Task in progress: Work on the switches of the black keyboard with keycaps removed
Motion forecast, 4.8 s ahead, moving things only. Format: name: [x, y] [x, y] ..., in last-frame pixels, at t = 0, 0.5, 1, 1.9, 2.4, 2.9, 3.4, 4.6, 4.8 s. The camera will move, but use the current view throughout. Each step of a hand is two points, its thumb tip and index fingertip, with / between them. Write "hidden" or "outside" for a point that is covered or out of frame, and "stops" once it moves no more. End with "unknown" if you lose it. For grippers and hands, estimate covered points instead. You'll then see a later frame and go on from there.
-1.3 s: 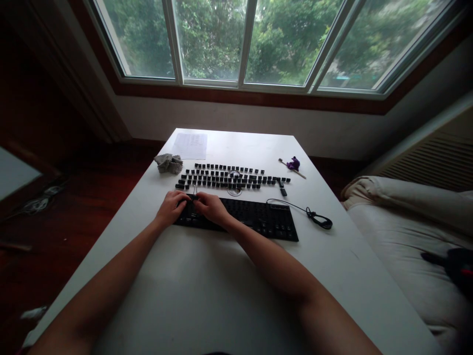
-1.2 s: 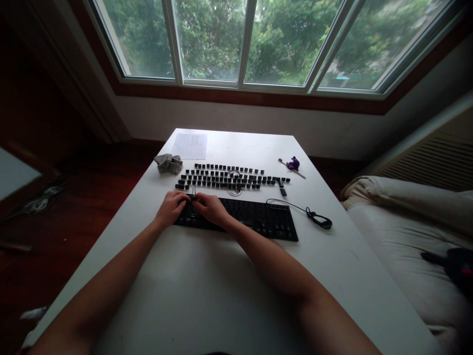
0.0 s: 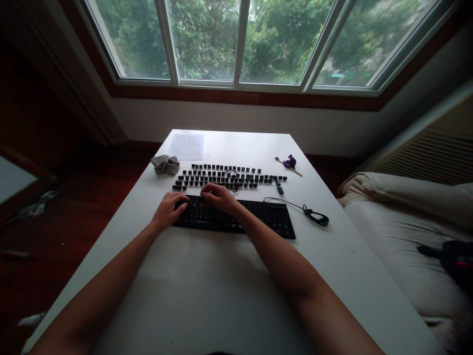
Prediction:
black keycap: [197, 207] [196, 200] [198, 207] [185, 195] hidden hidden hidden [186, 187] [186, 187]
left hand: [187, 204]/[189, 201] [192, 207]/[193, 197] [193, 212]/[200, 208] [187, 197]/[190, 192] [192, 189]/[194, 187] [190, 190]/[193, 186] [189, 189]/[192, 186] [191, 198]/[191, 196] [192, 200]/[193, 197]

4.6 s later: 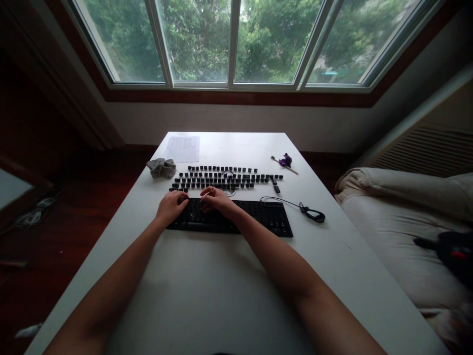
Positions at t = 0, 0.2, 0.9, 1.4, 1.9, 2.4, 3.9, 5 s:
wire keycap puller: [200, 204] [199, 204] [198, 198] [197, 202] [190, 202] [190, 206] [208, 196] [211, 198]
black keycap: hidden hidden hidden hidden hidden hidden [201, 202] [188, 188]
left hand: [187, 200]/[188, 198] [188, 202]/[189, 199] [188, 202]/[190, 199] [188, 202]/[190, 199] [187, 202]/[189, 199] [187, 202]/[190, 200] [197, 209]/[202, 201] [189, 191]/[192, 188]
right hand: [201, 198]/[203, 195] [200, 201]/[200, 196] [200, 195]/[199, 191] [198, 197]/[198, 194] [190, 206]/[192, 206] [198, 213]/[191, 215] [211, 191]/[210, 190] [213, 192]/[213, 191]

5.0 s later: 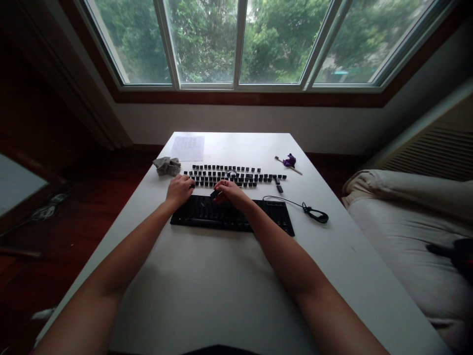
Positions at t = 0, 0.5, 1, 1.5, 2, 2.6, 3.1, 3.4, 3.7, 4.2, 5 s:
wire keycap puller: [214, 195] [214, 195] [214, 191] [204, 198] [197, 204] [205, 203] [212, 192] [215, 192] stops
black keycap: hidden hidden hidden hidden hidden [201, 211] [206, 197] [209, 199] [210, 199] [198, 186] [200, 185]
left hand: [193, 189]/[195, 186] [193, 189]/[196, 186] [192, 188]/[194, 185] [195, 195]/[197, 194] [196, 198]/[198, 197] [197, 197]/[199, 196] [205, 202]/[208, 194] [206, 204]/[211, 198] [208, 206]/[214, 203] [198, 190]/[201, 186] [199, 189]/[202, 185]
right hand: [215, 189]/[216, 188] [216, 189]/[216, 188] [215, 188]/[216, 186] [204, 194]/[204, 194] [199, 210]/[198, 209] [212, 205]/[206, 203] [214, 191]/[214, 189] [215, 189]/[216, 187] [216, 190]/[217, 189] stops

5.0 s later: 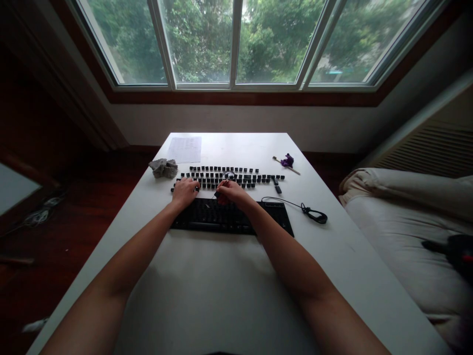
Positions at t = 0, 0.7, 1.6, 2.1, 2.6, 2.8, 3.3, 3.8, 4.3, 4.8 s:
wire keycap puller: [216, 197] [206, 198] [200, 214] [211, 207] [215, 203] [216, 203] [217, 203] stops
black keycap: hidden hidden hidden [206, 210] [211, 206] [212, 208] [214, 210] [215, 211] [218, 210] [202, 196]
left hand: [197, 191]/[199, 188] [199, 202]/[202, 198] [198, 204]/[200, 201] [202, 206]/[205, 203] [207, 210]/[211, 202] [209, 213]/[213, 207] [212, 216]/[216, 213] [215, 217]/[218, 213] [214, 218]/[219, 215] [203, 199]/[205, 195]
right hand: [216, 191]/[218, 190] [207, 196]/[207, 198] [206, 219]/[199, 217] [215, 206]/[214, 203] [218, 201]/[218, 199] [218, 201]/[219, 199] [219, 201]/[219, 200] [220, 200]/[219, 199] [220, 199]/[219, 201] [223, 196]/[221, 199]

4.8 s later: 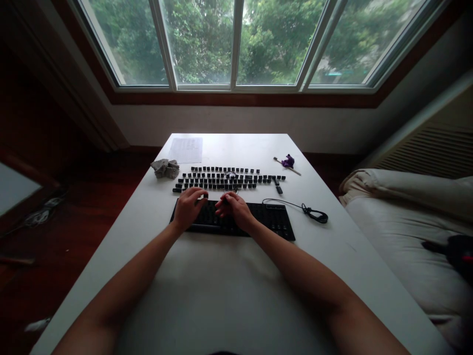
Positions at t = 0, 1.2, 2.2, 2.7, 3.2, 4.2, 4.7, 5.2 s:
wire keycap puller: [222, 204] [222, 204] [211, 201] [213, 212] [218, 205] [231, 202] stops
black keycap: hidden hidden hidden hidden [215, 211] [225, 207] [207, 190] [211, 188]
left hand: [206, 199]/[208, 195] [205, 191]/[208, 188] [210, 200]/[209, 202] [208, 200]/[209, 201] [209, 200]/[211, 201] [223, 214]/[227, 211] [207, 195]/[210, 190] [209, 191]/[212, 188]
right hand: [225, 196]/[223, 199] [224, 198]/[221, 203] [210, 205]/[210, 206] [215, 219]/[214, 221] [221, 202]/[219, 205] [231, 192]/[230, 196] stops

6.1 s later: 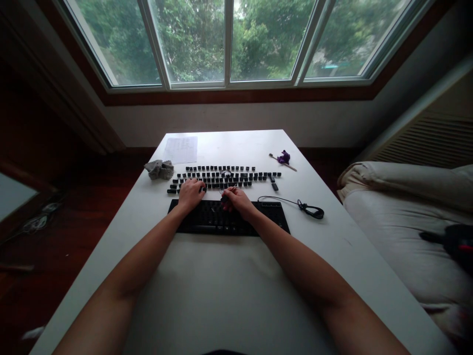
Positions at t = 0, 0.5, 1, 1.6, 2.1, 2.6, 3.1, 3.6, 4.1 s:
wire keycap puller: [222, 201] [218, 199] [209, 203] [205, 212] [222, 200] [227, 193] [231, 197] [230, 202] [230, 203]
black keycap: hidden hidden hidden hidden [218, 208] [219, 198] [224, 205] [219, 200] [210, 187]
left hand: [203, 191]/[204, 189] [208, 199]/[209, 198] [209, 205]/[210, 202] [210, 204]/[210, 202] [211, 201]/[212, 201] [215, 203]/[219, 195] [222, 211]/[227, 208] [220, 206]/[223, 202] [208, 191]/[209, 189]
right hand: [224, 190]/[224, 195] [218, 197]/[217, 196] [209, 209]/[208, 211] [204, 217]/[205, 218] [223, 198]/[222, 200] [229, 184]/[229, 188] [230, 186]/[233, 190] [231, 189]/[233, 194] [232, 190]/[233, 195]

